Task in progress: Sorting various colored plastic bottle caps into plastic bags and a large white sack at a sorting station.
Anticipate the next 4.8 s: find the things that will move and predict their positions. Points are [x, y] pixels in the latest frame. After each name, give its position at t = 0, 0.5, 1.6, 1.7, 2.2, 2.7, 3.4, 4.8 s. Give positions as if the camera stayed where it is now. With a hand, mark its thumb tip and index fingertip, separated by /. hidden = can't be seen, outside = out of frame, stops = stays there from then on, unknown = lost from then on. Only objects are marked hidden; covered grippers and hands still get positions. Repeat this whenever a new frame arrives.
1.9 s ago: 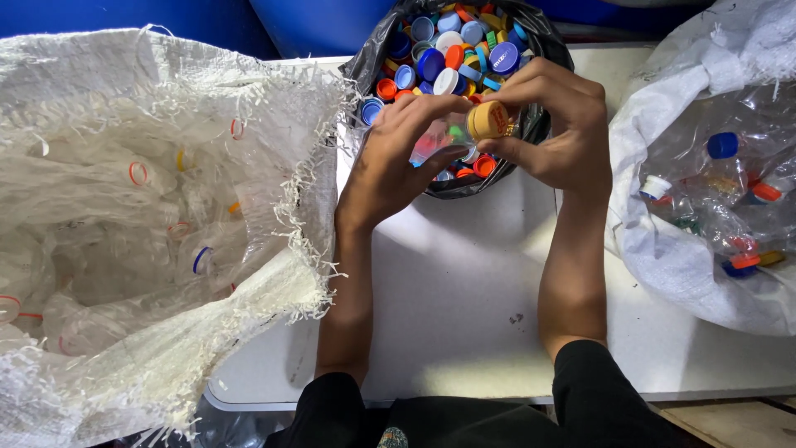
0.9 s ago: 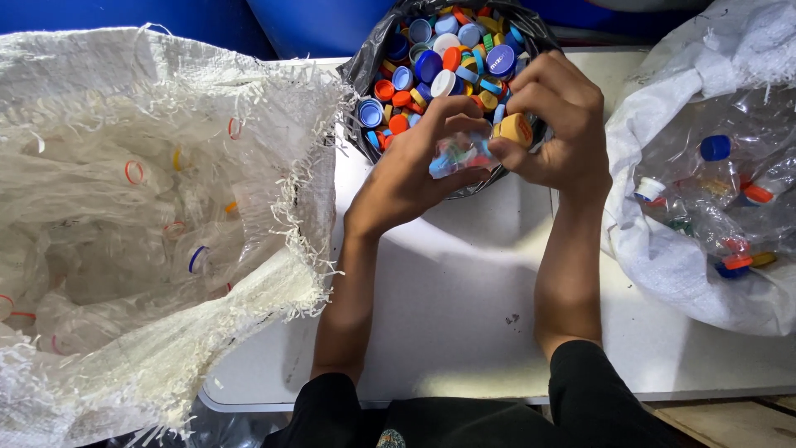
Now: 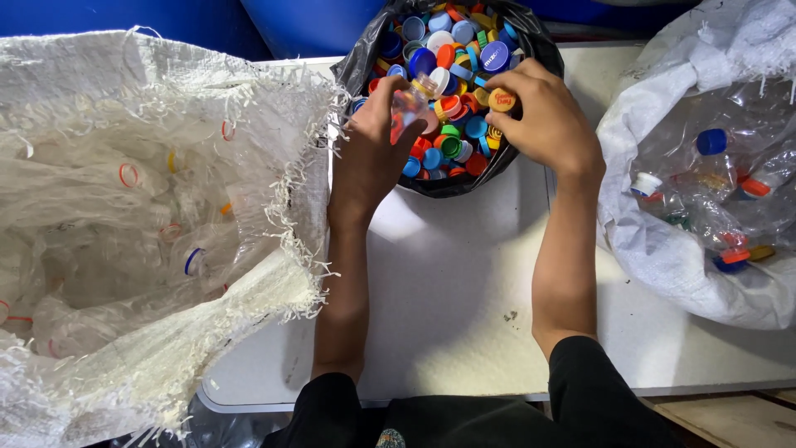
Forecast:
clear plastic bottle with yellow neck ring: [405, 109] [422, 129] [419, 115] [420, 114] [425, 131] [439, 135] [451, 141] [473, 145]
yellow bottle cap: hidden hidden [458, 93] [457, 88] [468, 109] [481, 120] [487, 116] [520, 118]
left hand: [427, 121]/[405, 83] [433, 142]/[421, 104] [442, 123]/[427, 80] [445, 120]/[429, 76] [445, 143]/[446, 92] [454, 154]/[455, 103] [478, 161]/[469, 105] [488, 165]/[486, 107]
right hand: [487, 113]/[493, 81] [476, 78]/[467, 53] [470, 87]/[462, 73] [460, 100]/[455, 76] [471, 125]/[462, 84] [478, 139]/[474, 104] [478, 102]/[504, 115] [490, 108]/[529, 130]

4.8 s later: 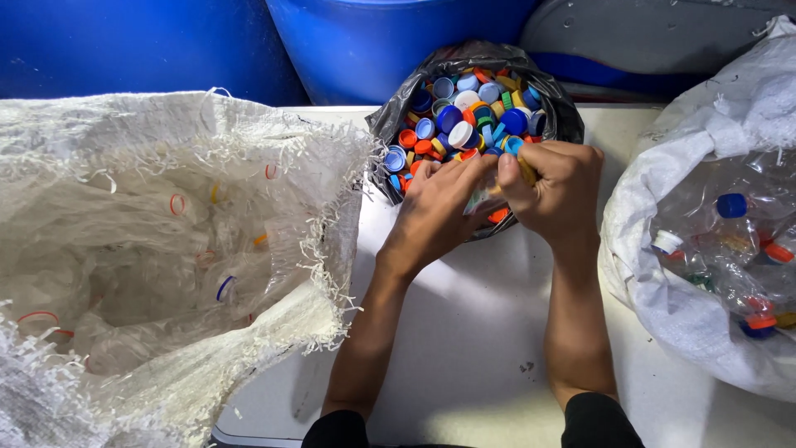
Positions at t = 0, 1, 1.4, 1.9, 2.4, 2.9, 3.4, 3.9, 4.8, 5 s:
clear plastic bottle with yellow neck ring: [483, 193] [529, 160] [530, 188] [783, 267] outside outside [765, 253] stops
yellow bottle cap: [524, 171] [640, 139] [620, 200] outside [735, 261] [730, 252] [725, 243] [720, 234] stops
left hand: [498, 210]/[495, 160] [496, 209]/[483, 143] [515, 218]/[506, 159] [750, 251]/[770, 211] [794, 216]/outside [778, 269]/outside [732, 254]/[770, 232] [566, 159]/[574, 138] [450, 147]/[448, 120] [445, 134]/[440, 110]
right hand: [497, 161]/[535, 181] [627, 113]/[619, 143] [602, 224]/[607, 174] outside outside outside outside [667, 131]/[686, 133] [602, 108]/[604, 100] [555, 103]/[562, 96]

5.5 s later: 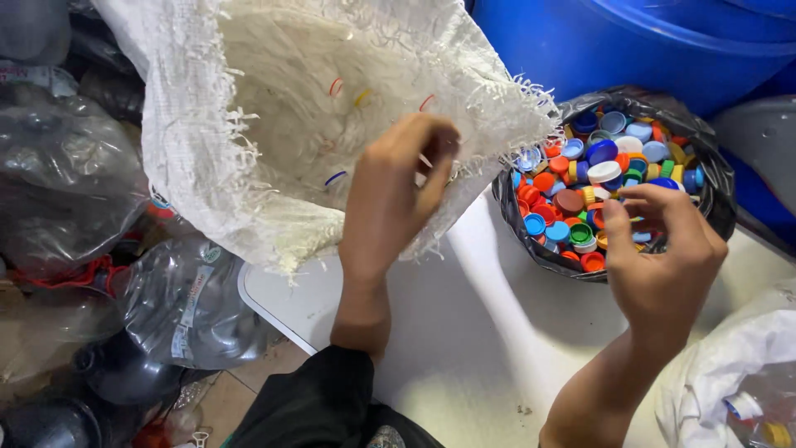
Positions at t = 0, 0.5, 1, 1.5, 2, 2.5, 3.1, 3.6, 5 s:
clear plastic bottle with red neck ring: hidden hidden hidden [485, 136] [672, 215] [673, 196] [627, 174] [623, 173] [605, 164]
left hand: [454, 147]/[455, 133] [445, 143]/[453, 127] [465, 145]/[446, 102] [505, 156]/[486, 133] [670, 271]/[684, 215] [699, 233]/[700, 170] [654, 194]/[656, 156] [649, 191]/[649, 152] [613, 180]/[624, 144]
right hand: [610, 196]/[626, 189] [466, 231]/[465, 188] [485, 233]/[485, 187] [503, 217]/[525, 171] [603, 221]/[720, 192] [629, 236]/[705, 182] [691, 244]/[677, 220] [671, 251]/[662, 232] [603, 222]/[596, 212]

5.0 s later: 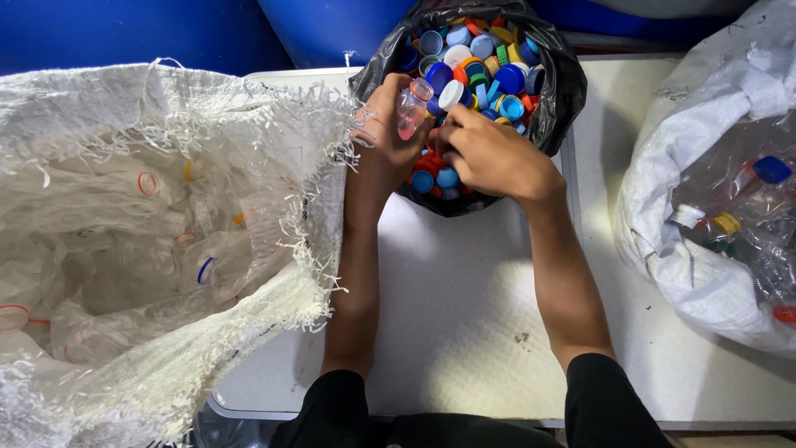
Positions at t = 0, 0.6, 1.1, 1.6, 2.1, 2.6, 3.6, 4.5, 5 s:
clear plastic bottle with red neck ring: [412, 109] [457, 142] [458, 143] [462, 153] [438, 161] [433, 145] [443, 192] [441, 146] [501, 133]
orange bottle cap: hidden [490, 110] [486, 125] [487, 133] [477, 173] [453, 167] [452, 201] [458, 150] [590, 111]
left hand: [430, 118]/[412, 81] [478, 159]/[468, 108] [483, 160]/[471, 112] [491, 168]/[469, 113] [493, 193]/[493, 141] [489, 150]/[466, 115] [467, 233]/[479, 190] [485, 161]/[476, 115] [480, 158]/[476, 106]
right hand: [456, 155]/[445, 149] [497, 121]/[497, 104] [491, 137]/[482, 112] [488, 144]/[482, 113] [467, 205]/[470, 148] [420, 195]/[450, 150] [436, 252]/[427, 192] [426, 180]/[445, 121] [547, 137]/[575, 96]

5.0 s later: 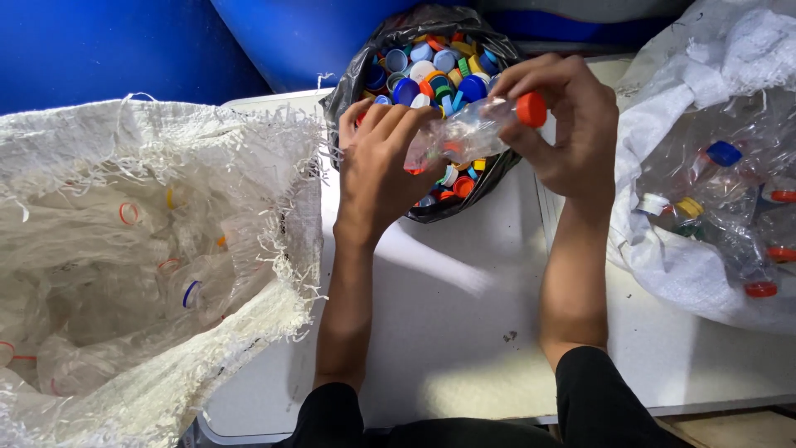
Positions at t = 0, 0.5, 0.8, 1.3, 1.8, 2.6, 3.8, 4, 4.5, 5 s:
clear plastic bottle with red neck ring: [458, 137] [466, 175] [488, 199] [502, 213] [503, 190] outside outside outside outside hidden
orange bottle cap: [531, 109] hidden hidden hidden hidden outside outside outside hidden hidden
crushed clear bottle with blue neck ring: [188, 297] [188, 297] [188, 297] [188, 297] [188, 297] [188, 297] [188, 297] [188, 297] [188, 297] [161, 296]
left hand: [444, 163]/[433, 115] [461, 212]/[439, 165] [487, 237]/[447, 192] [498, 256]/[454, 213] [476, 225]/[453, 179] outside outside outside [607, 224]/[641, 226] [132, 319]/[122, 310]
right hand: [495, 136]/[517, 97] [464, 163]/[488, 130] [502, 158]/[512, 148] [570, 153]/[537, 171] [514, 166]/[531, 140] outside outside outside outside [395, 275]/[383, 239]

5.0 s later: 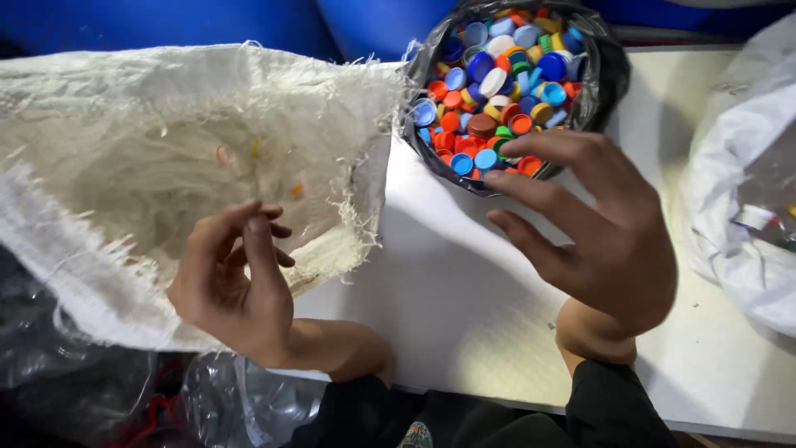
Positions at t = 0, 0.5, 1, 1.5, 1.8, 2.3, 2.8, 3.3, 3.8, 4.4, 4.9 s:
crushed clear bottle with blue neck ring: [269, 205] [252, 199] [234, 193] [256, 174] [310, 153] [425, 144] [456, 122] [437, 125] [426, 123] stops
left hand: [266, 212]/[261, 202] [278, 240]/[226, 175] [258, 198]/[228, 155] [292, 223]/[214, 147] [290, 187]/[162, 119] [452, 196]/[391, 110] [450, 134]/[449, 79] [470, 134]/[455, 79] [459, 129]/[439, 83] stops
right hand: [494, 214]/[497, 171] [267, 227]/[218, 187] [294, 220]/[252, 165] [308, 186]/[263, 98] [332, 158]/[334, 102] [449, 151]/[470, 92] [513, 189]/[527, 83] [515, 145]/[509, 102] [502, 138]/[494, 102] [499, 141]/[489, 108] [506, 147]/[502, 117]

